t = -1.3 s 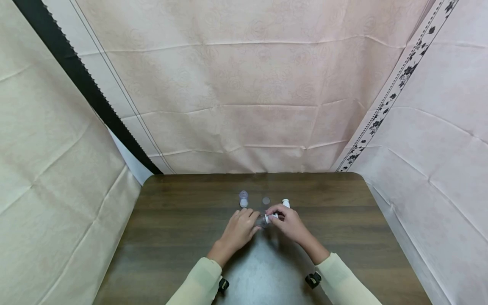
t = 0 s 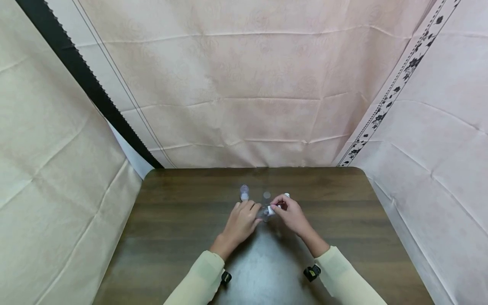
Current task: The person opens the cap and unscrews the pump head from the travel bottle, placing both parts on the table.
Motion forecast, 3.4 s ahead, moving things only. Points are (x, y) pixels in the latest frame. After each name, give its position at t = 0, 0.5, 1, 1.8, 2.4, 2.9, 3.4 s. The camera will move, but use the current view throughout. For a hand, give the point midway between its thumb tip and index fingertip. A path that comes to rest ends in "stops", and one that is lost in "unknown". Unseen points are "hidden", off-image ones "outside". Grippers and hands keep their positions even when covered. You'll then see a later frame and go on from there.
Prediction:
white pump head: (271, 210) (274, 207) (286, 204) (291, 207) (288, 211) (287, 214) hidden
clear travel bottle: (261, 213) (261, 213) (257, 210) (252, 209) (251, 210) (251, 209) hidden
left hand: (260, 213) (259, 213) (254, 212) (249, 211) stops
right hand: (269, 206) (271, 206) (281, 203) (286, 207) (285, 213) (284, 213) unknown

